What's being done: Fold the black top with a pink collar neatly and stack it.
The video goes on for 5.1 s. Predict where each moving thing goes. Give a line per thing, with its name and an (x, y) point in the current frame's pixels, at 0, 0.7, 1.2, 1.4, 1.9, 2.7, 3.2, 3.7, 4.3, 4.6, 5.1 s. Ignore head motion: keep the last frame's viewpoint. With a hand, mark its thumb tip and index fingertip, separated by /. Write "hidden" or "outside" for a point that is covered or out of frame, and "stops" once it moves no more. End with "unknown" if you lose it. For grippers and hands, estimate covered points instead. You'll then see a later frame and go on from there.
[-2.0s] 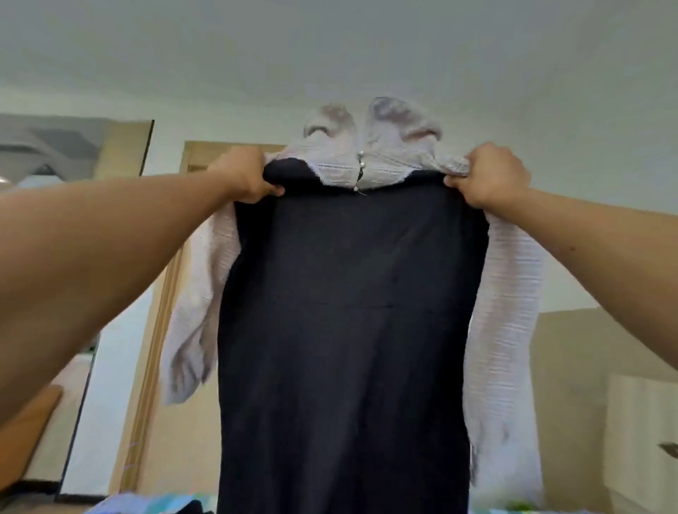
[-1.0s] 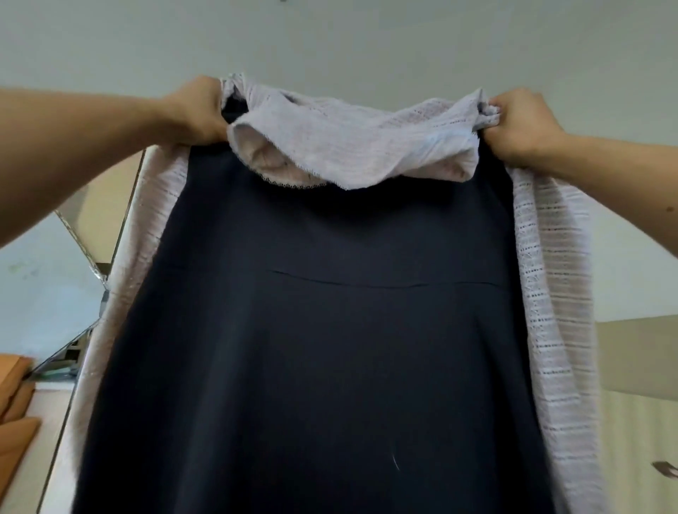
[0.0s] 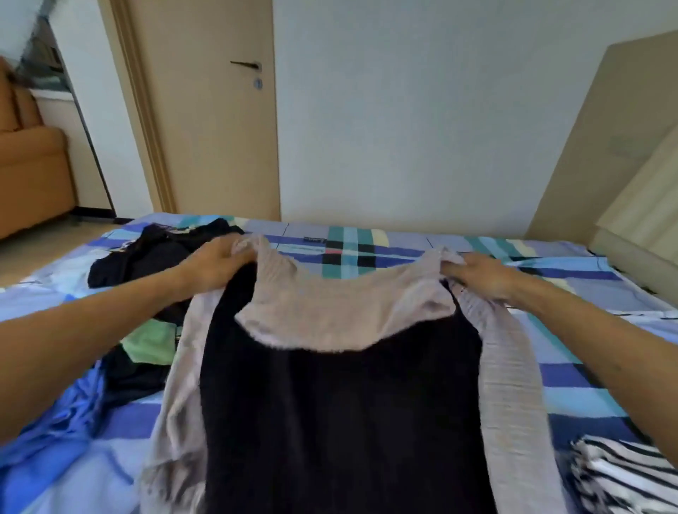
black top with pink collar and sleeves: (344, 408) (342, 420) (348, 440) (345, 438) (367, 458) (380, 441) (387, 391) (382, 388) (379, 390) (395, 435) (374, 430)
left hand: (259, 246)/(248, 257) (316, 391)/(298, 359) (317, 393)/(298, 361) (316, 393)/(296, 362) (436, 385)/(426, 367) (475, 378)/(453, 346) (478, 387)/(466, 359) (485, 395)/(469, 359) (492, 402)/(484, 363) (498, 389)/(483, 369) (412, 295)/(411, 290)
right hand: (431, 280)/(448, 294) (380, 378)/(393, 355) (444, 427)/(466, 372) (508, 437)/(503, 421) (484, 463)/(511, 460) (641, 381)/(654, 368) (651, 372)/(660, 375) outside/(672, 368) (648, 408)/(661, 423) (617, 369)/(618, 369) (445, 323)/(442, 304)

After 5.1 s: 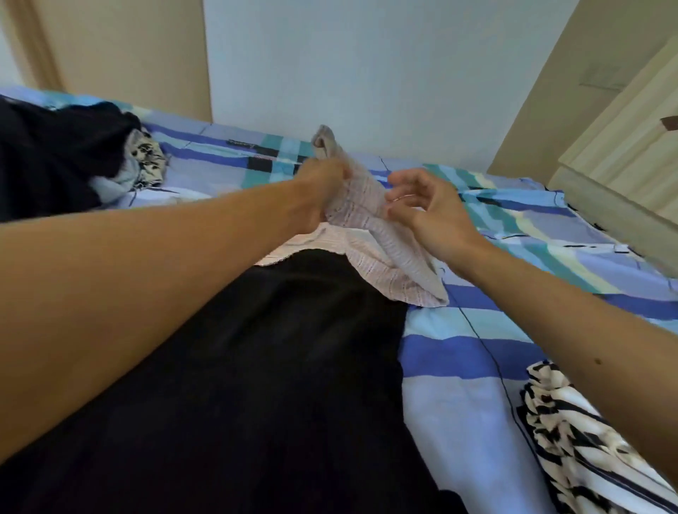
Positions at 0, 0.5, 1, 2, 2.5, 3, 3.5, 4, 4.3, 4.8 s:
black top with pink collar and sleeves: (275, 360) (220, 379) (185, 379) (122, 391) (99, 394) (91, 389) (187, 359) (251, 367) (258, 354) (264, 346)
left hand: (345, 176)/(346, 173) (176, 245)/(172, 234) (21, 289)/outside outside outside outside outside/(37, 83) (167, 278)/(171, 248) (211, 248)/(193, 217) (219, 264)/(222, 215)
right hand: (387, 215)/(386, 187) (296, 297)/(304, 278) (144, 284)/(169, 236) outside outside/(14, 210) outside (138, 95)/(145, 84) (365, 274)/(391, 260) (335, 251)/(362, 207) (323, 276)/(323, 263)

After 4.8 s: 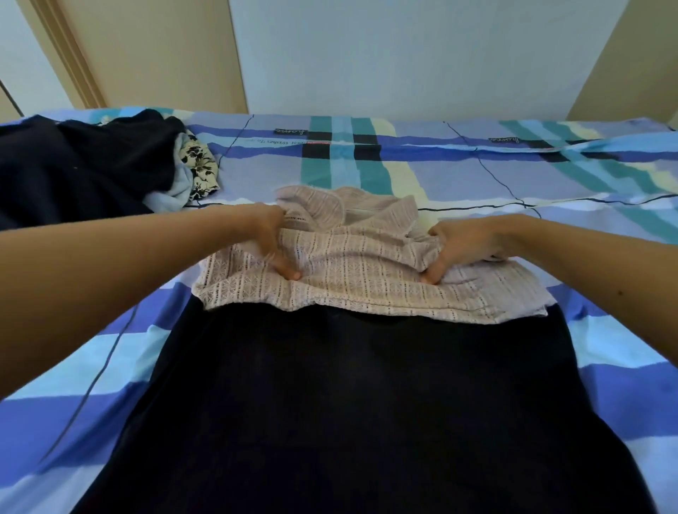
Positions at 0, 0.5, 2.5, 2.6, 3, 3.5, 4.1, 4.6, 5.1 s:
black top with pink collar and sleeves: (366, 376) (358, 291) (353, 437) (354, 476) outside outside outside outside (263, 436)
left hand: (300, 281)/(290, 219) (266, 88)/(260, 82) (248, 307)/(213, 263) (215, 404)/(171, 330) outside outside outside outside outside
right hand: (430, 284)/(423, 265) (442, 88)/(458, 67) (494, 328)/(512, 282) (564, 421)/(565, 348) outside outside outside outside (375, 389)/(358, 273)

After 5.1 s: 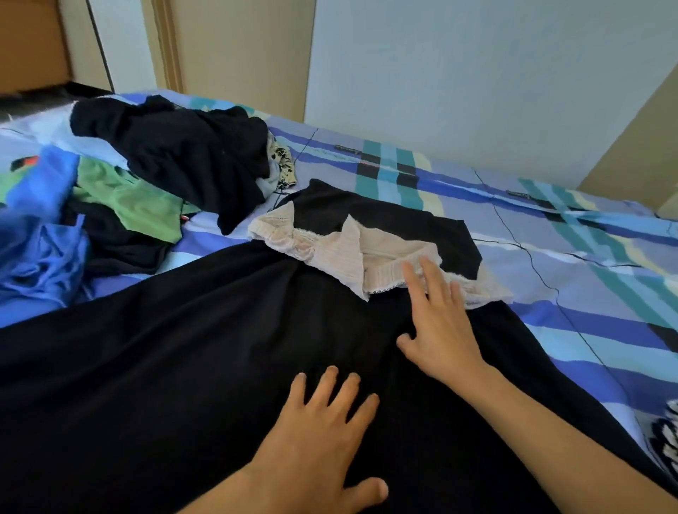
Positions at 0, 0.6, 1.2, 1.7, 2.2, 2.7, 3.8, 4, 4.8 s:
black top with pink collar and sleeves: (339, 334) (359, 330) (356, 379) (381, 410) (393, 398) (368, 353) (378, 314) (382, 312) (385, 418)
left hand: (390, 478)/(385, 389) (319, 234)/(334, 207) (318, 236)/(315, 237) (235, 491)/(269, 452) (386, 467)/(377, 382) (323, 257)/(309, 232) (295, 199)/(292, 182) (293, 175)/(307, 150) (323, 317)/(314, 296)
right hand: (401, 331)/(408, 257) (402, 271)/(413, 212) (460, 283)/(438, 257) outside/(421, 459) (484, 457)/(467, 393) (480, 278)/(487, 270) (499, 244)/(506, 234) (532, 229)/(521, 192) (537, 361)/(523, 325)

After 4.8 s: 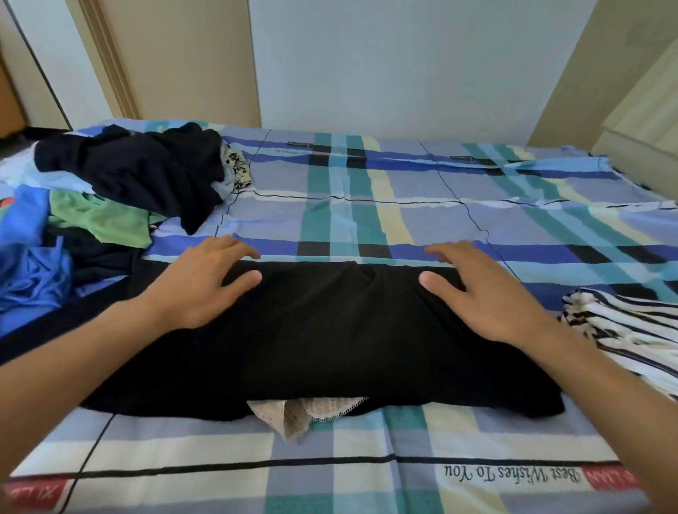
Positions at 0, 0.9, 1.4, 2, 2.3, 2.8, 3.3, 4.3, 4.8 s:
black top with pink collar and sleeves: (323, 339) (329, 345) (337, 340) (338, 338) (325, 326) (312, 341) (270, 342) (269, 340) (276, 338)
left hand: (262, 271)/(260, 262) (251, 269)/(246, 275) (233, 265)/(230, 276) (245, 272)/(238, 262) (434, 347)/(442, 304) (344, 256)/(373, 274) (315, 304)/(298, 281) (200, 294)/(175, 264) (149, 324)/(126, 318)
right hand: (422, 271)/(422, 252) (464, 283)/(481, 303) (515, 269)/(526, 295) (513, 276)/(536, 292) (516, 336)/(506, 319) (415, 276)/(408, 230) (383, 287)/(386, 250) (297, 344)/(299, 299) (297, 346)/(302, 300)

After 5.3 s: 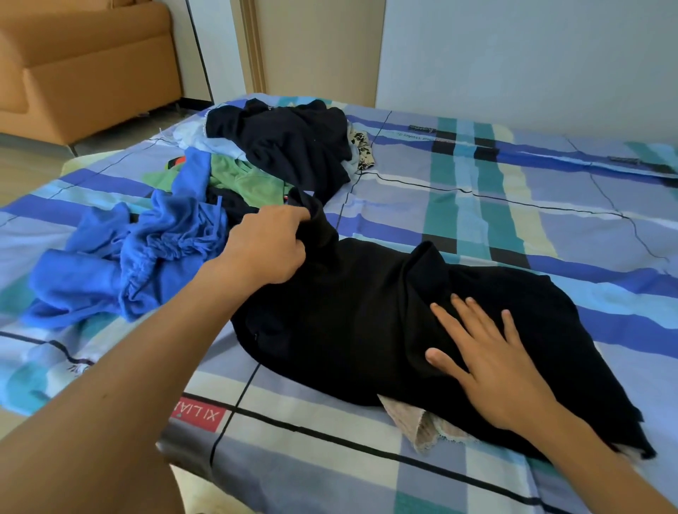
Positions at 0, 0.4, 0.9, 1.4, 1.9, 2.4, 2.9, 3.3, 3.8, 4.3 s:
black top with pink collar and sleeves: (418, 334) (420, 334) (458, 349) (448, 350) (453, 347) (464, 358) (459, 329) (395, 338) (369, 306) (370, 319)
left hand: (296, 241)/(301, 238) (307, 294)/(291, 255) (464, 301)/(486, 256) (429, 279)/(418, 215) (431, 273)/(463, 225) (492, 338)/(466, 274) (486, 349)/(465, 304) (369, 331)/(396, 334) (397, 278)/(409, 250) (350, 344)/(327, 289)
right hand: (436, 347)/(436, 298) (435, 346)/(436, 297) (441, 342)/(439, 305) (517, 305)/(506, 267) (481, 339)/(480, 294) (571, 356)/(578, 350) (566, 341)/(558, 337) (389, 267)/(420, 254) (292, 360)/(295, 318) (408, 245)/(424, 251)

